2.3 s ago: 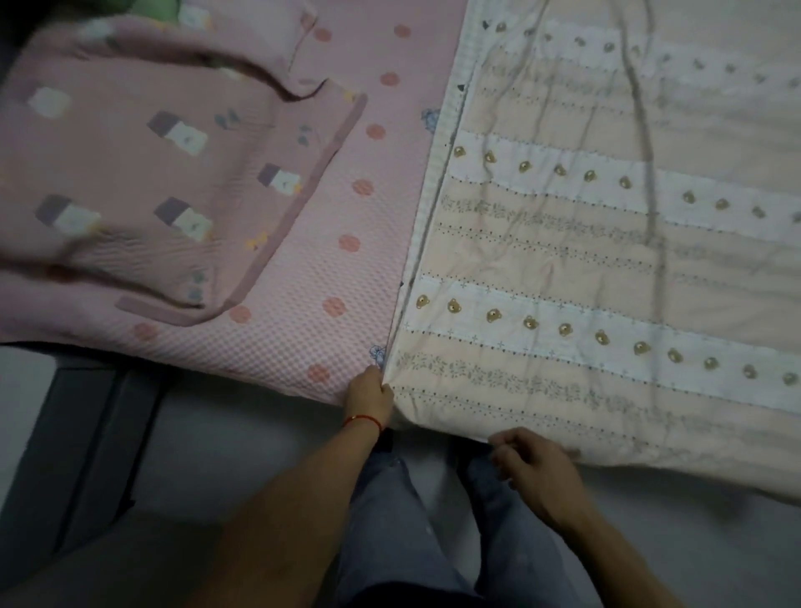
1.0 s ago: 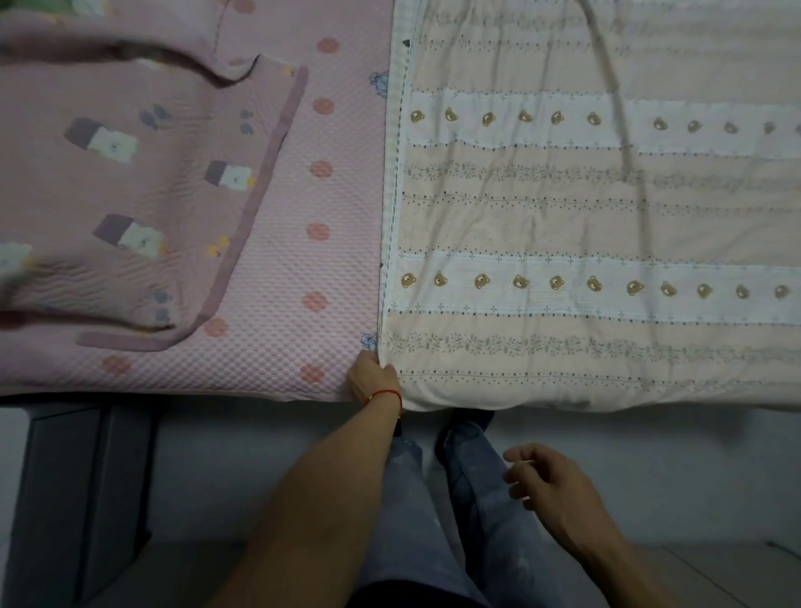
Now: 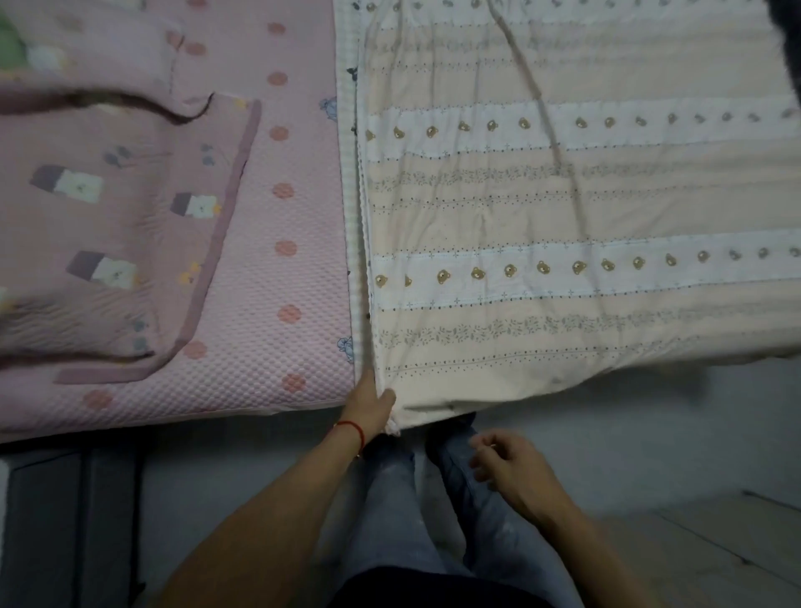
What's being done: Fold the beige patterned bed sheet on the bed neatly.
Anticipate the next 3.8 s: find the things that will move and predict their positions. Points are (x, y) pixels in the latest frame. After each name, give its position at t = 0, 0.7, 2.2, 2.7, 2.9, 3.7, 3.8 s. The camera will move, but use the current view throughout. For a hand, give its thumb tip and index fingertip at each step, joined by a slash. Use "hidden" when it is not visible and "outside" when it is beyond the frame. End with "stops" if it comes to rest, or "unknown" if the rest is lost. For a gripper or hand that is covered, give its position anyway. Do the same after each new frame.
beige patterned bed sheet: (588, 163) (637, 97) outside outside outside outside outside
left hand: (390, 391)/(389, 367) (441, 297)/(454, 300) (611, 175)/(645, 181) (529, 137)/(529, 144) (498, 139)/(521, 143) (518, 166)/(525, 170) (530, 142)/(540, 133)
right hand: (479, 451)/(470, 457) (519, 435)/(521, 423) (691, 243)/(697, 257) (682, 227)/(700, 223) (673, 229)/(689, 222) (665, 248)/(661, 245) (672, 252)/(672, 249)

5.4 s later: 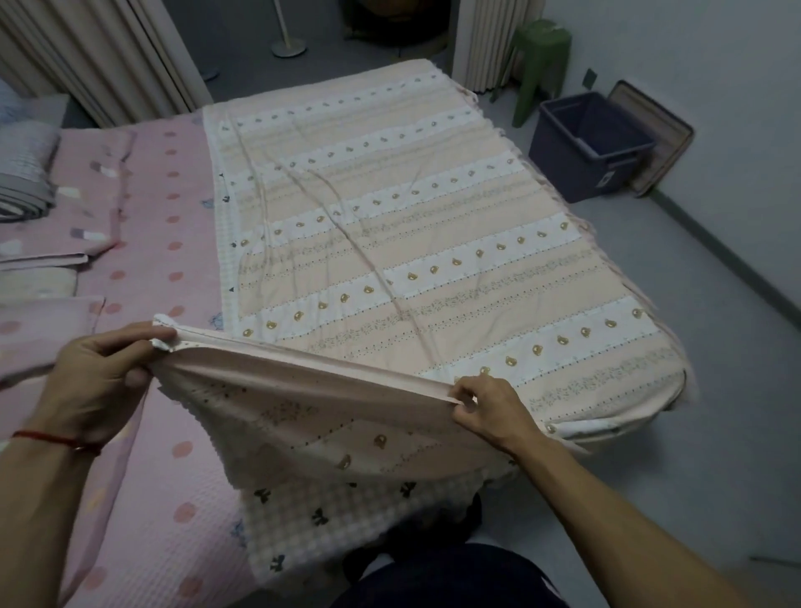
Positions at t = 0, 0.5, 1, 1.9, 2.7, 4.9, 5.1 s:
beige patterned bed sheet: (388, 232) (389, 228) (396, 227) (523, 208) (530, 197) (559, 173) (516, 159)
right hand: (458, 411)/(452, 405) (481, 425)/(479, 421) (531, 406)/(531, 405) (547, 400)/(546, 392) (717, 409)/(710, 412) (776, 184)/(768, 196) (708, 145)/(704, 157)

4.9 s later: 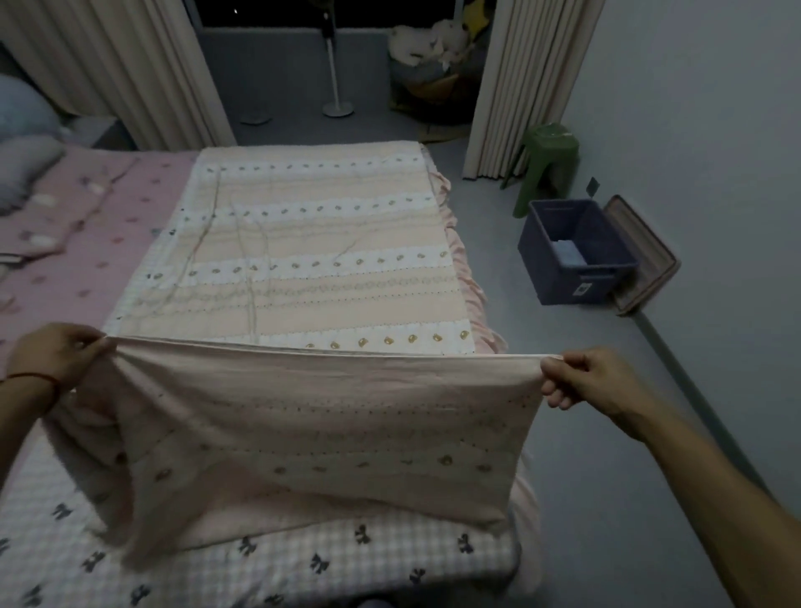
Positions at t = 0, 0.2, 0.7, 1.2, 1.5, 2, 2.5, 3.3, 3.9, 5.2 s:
beige patterned bed sheet: (307, 295) (301, 267) (367, 254) (418, 217) (415, 219) (381, 202) (356, 204) (349, 250) (369, 244) (353, 235)
right hand: (548, 363)/(543, 373) (511, 297)/(512, 309) (460, 308)/(478, 317) (491, 292)/(498, 290) (488, 285)/(488, 287) (441, 252)/(444, 262) (399, 231)/(401, 235) (406, 232)/(411, 232) (411, 215)/(418, 216) (389, 224)/(391, 225)

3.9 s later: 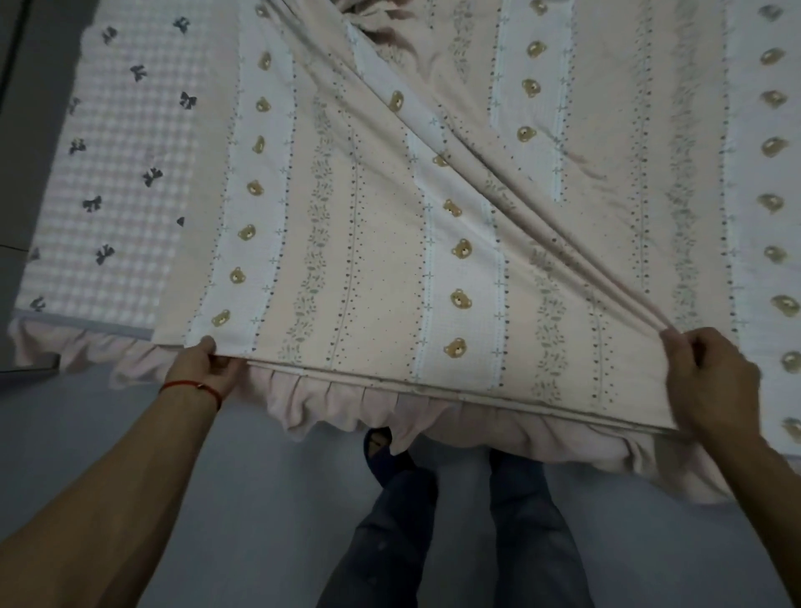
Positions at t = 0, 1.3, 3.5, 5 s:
beige patterned bed sheet: (526, 176) (572, 139) (632, 155) (604, 74)
left hand: (221, 336)/(225, 326) (501, 295)/(488, 246) (660, 398)/(605, 387) (631, 98)/(603, 84)
right hand: (669, 332)/(676, 363) (632, 258)/(641, 273) (664, 193)/(669, 180) outside

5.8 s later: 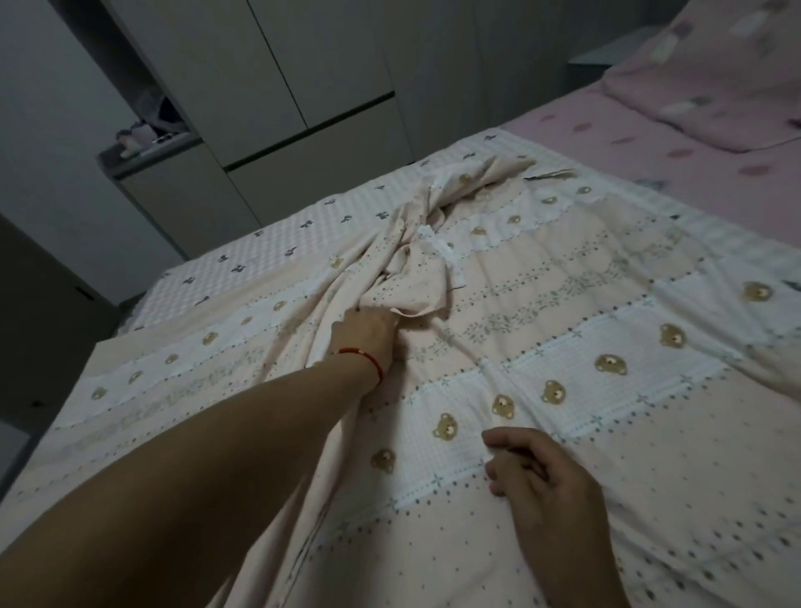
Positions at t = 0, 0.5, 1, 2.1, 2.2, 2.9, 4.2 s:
beige patterned bed sheet: (438, 376) (502, 408) (536, 411) (560, 381) (558, 372) (470, 473) (487, 564)
left hand: (386, 329)/(384, 319) (492, 385)/(488, 396) (500, 482)/(501, 460) (621, 394)/(603, 383) (626, 416)/(627, 384) outside/(523, 595) (366, 545)/(351, 527)
right hand: (494, 459)/(483, 441) (558, 409)/(509, 385) (562, 423)/(556, 387) (636, 401)/(626, 365) (641, 398)/(641, 369) (648, 406)/(665, 387) outside/(470, 571)

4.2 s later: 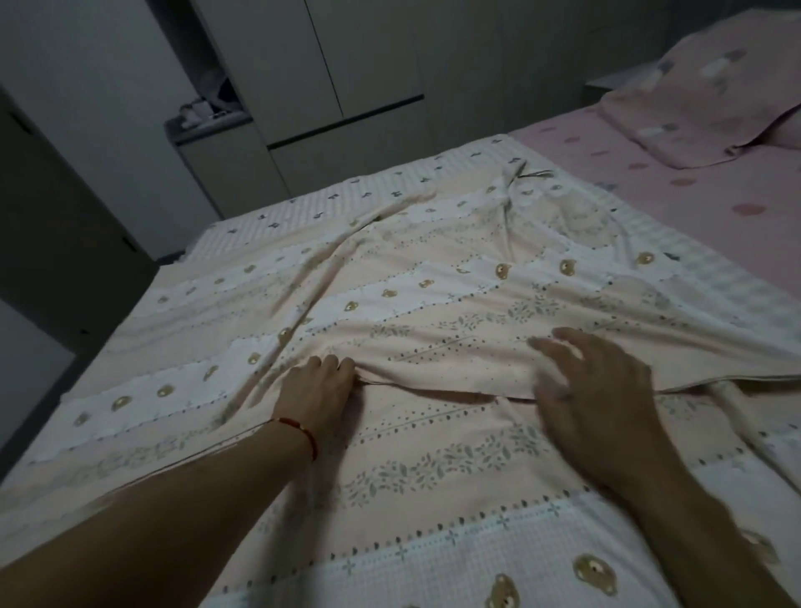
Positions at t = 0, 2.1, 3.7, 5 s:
beige patterned bed sheet: (425, 401) (247, 454) (358, 376) hidden
left hand: (350, 375)/(342, 369) outside (446, 478)/(452, 406) unknown
right hand: (413, 407)/(406, 361) (259, 551)/(241, 476) (648, 361)/(634, 404) unknown

